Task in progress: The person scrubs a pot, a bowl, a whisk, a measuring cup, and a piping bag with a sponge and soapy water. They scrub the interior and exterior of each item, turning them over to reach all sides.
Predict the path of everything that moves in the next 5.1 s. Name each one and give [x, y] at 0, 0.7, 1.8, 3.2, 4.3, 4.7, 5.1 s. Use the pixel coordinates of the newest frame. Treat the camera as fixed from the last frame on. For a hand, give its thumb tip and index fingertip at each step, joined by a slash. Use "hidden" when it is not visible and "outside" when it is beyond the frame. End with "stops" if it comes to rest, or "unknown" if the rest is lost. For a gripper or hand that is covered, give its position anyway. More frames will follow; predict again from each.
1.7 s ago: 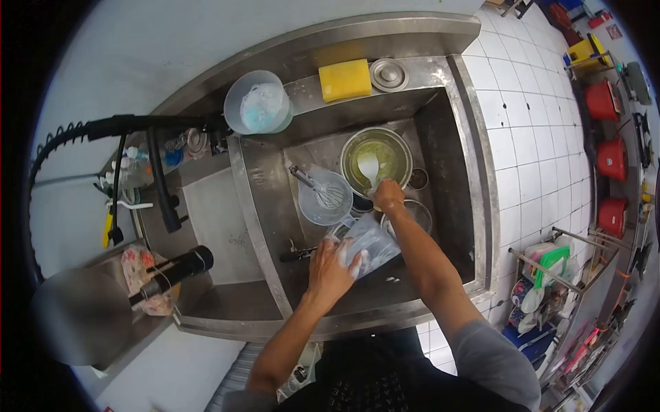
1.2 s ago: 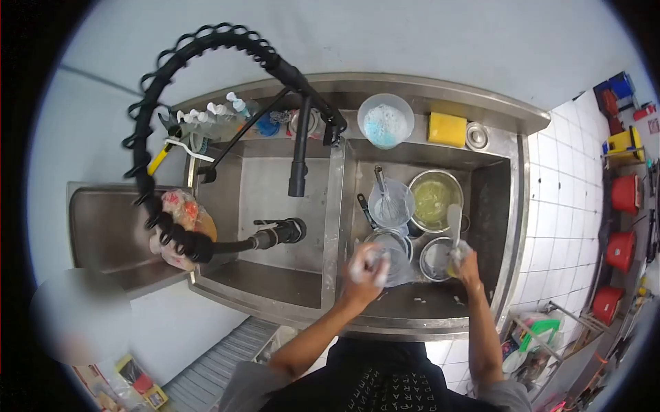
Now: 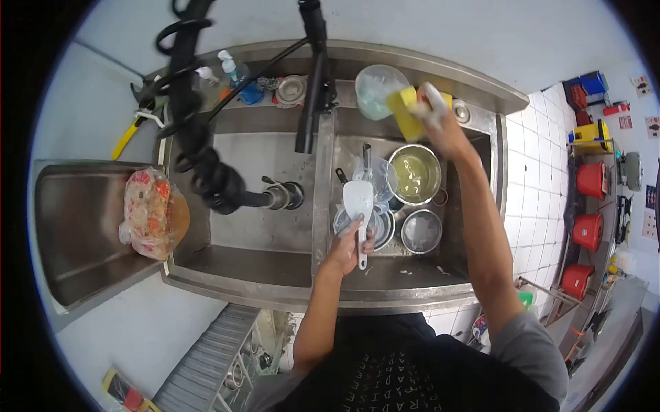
white plastic rice paddle: [360, 213] [413, 239] [437, 240] [422, 237] stops
soapy yellow sponge: [407, 112] [431, 221] [442, 240] [494, 266] [370, 84] [414, 191] [395, 249]
large stainless steel bowl: [414, 174] [414, 174] [414, 174] [447, 171] [398, 226] [392, 207] [417, 231]
left hand: [359, 215]/[368, 231] [411, 226]/[419, 251] [423, 253]/[416, 248] [443, 202]/[442, 209] [372, 253]/[359, 227] [378, 230]/[358, 216] [408, 243]/[391, 238]
right hand: [414, 112]/[416, 102] [425, 221]/[431, 219] [441, 231]/[442, 238] [498, 254]/[492, 262] [375, 88]/[372, 86] [418, 192]/[407, 177] [403, 240]/[402, 226]

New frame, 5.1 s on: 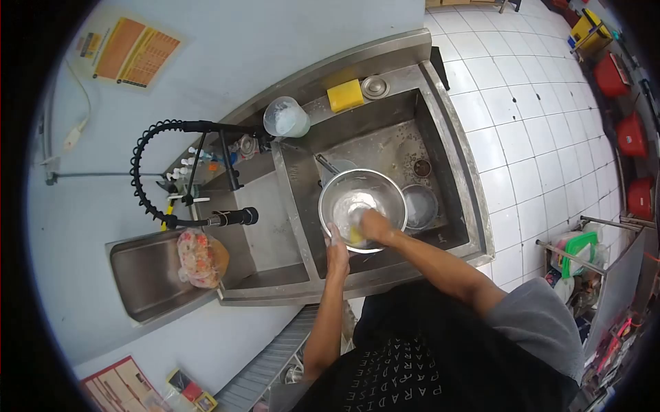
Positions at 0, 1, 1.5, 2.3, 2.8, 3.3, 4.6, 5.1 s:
soapy yellow sponge: [357, 232] [370, 218] [359, 235] [348, 234] [344, 227] [340, 238] [346, 232] [360, 229]
large stainless steel bowl: [362, 210] [376, 212] [366, 204] [359, 199] [343, 199] [335, 201] [330, 201] [336, 200]
left hand: [330, 223]/[337, 224] [340, 226]/[329, 222] [339, 227]/[326, 212] [338, 224]/[324, 209] [321, 232]/[305, 221] [320, 238]/[303, 229] [313, 238]/[300, 234] [319, 237]/[302, 234]
right hand: [360, 222]/[360, 210] [370, 222]/[364, 214] [370, 235]/[363, 233] [351, 242]/[347, 237] [355, 240]/[344, 230] [355, 239]/[343, 232] [358, 243]/[340, 233] [368, 239]/[354, 232]

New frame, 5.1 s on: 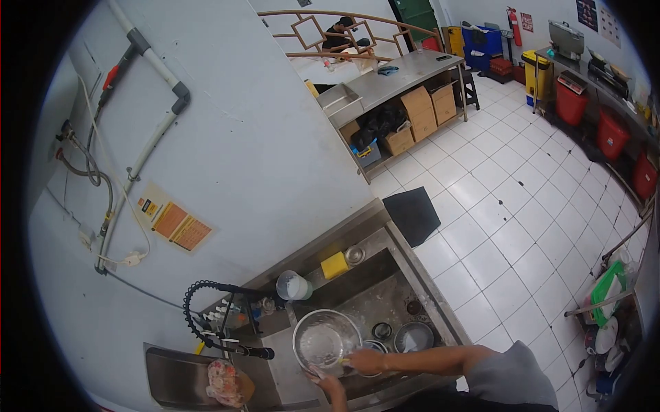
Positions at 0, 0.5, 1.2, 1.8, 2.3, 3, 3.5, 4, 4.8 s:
soapy yellow sponge: [348, 362] [346, 359] [330, 364] [342, 370] [346, 373] [361, 371] [364, 369] [338, 379] [346, 351]
large stainless steel bowl: [327, 342] [328, 341] [328, 344] [343, 346] [340, 349] [350, 350] [350, 350] [348, 356] [363, 358]
left hand: [312, 366]/[303, 365] [313, 364]/[303, 364] [310, 370]/[313, 368] [323, 372]/[325, 366] [321, 369]/[319, 366] [327, 369]/[324, 366] [328, 370]/[327, 365] [321, 382]/[330, 370] [348, 383]/[335, 371]
right hand: [354, 368]/[344, 364] [353, 370]/[345, 366] [324, 377]/[318, 364] [336, 376]/[331, 369] [354, 376]/[346, 377] [362, 377]/[361, 375] [365, 371]/[364, 370] [336, 387]/[334, 381] [349, 360]/[339, 358]

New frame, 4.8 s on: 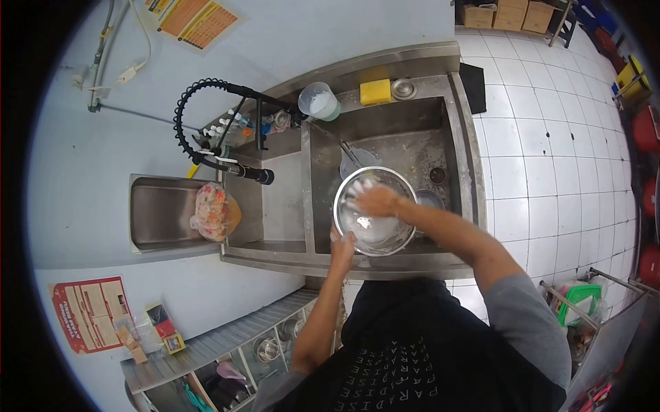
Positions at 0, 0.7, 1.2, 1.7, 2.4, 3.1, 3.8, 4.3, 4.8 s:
soapy yellow sponge: [360, 195] [376, 182] [378, 198] [371, 194] [367, 214] [371, 214] [372, 205] [369, 204] [367, 210]
large stainless steel bowl: [375, 210] [358, 192] [335, 188] [332, 189] [344, 189] [335, 189] [328, 186] stops
left hand: [349, 236]/[339, 217] [332, 210]/[327, 187] [319, 200]/[318, 175] [319, 199]/[312, 173] [322, 202]/[317, 175] [317, 206]/[309, 177] [312, 206]/[303, 179] stops
right hand: [360, 208]/[349, 202] [374, 195]/[365, 177] [376, 216]/[373, 201] [369, 205]/[360, 187] [371, 222]/[364, 210] [374, 225]/[365, 210] [375, 220]/[364, 202] [370, 218]/[360, 203] [368, 223]/[358, 206]

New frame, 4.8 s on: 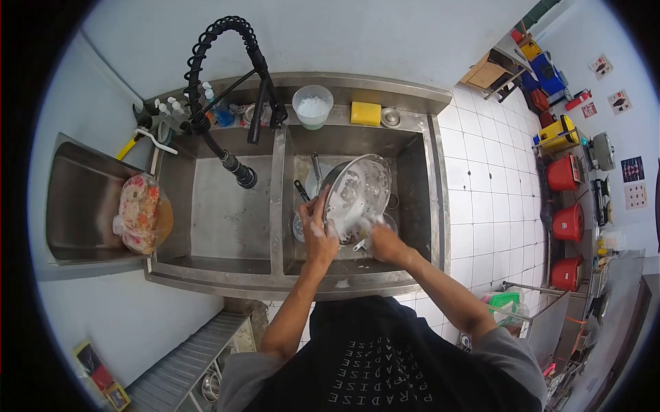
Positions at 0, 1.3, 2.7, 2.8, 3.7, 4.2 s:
soapy yellow sponge: [369, 229] [364, 220] [351, 184] [332, 201] [365, 211] [344, 246]
large stainless steel bowl: [356, 198] [354, 194] [356, 198] [355, 199] [357, 210] [359, 214]
left hand: [327, 221]/[328, 188] [326, 225]/[324, 198] [333, 230]/[319, 207] stops
right hand: [369, 241]/[359, 224] [363, 242]/[351, 225] [349, 195]/[352, 175] [336, 217]/[330, 199] [362, 226]/[360, 210] [350, 256]/[342, 246]

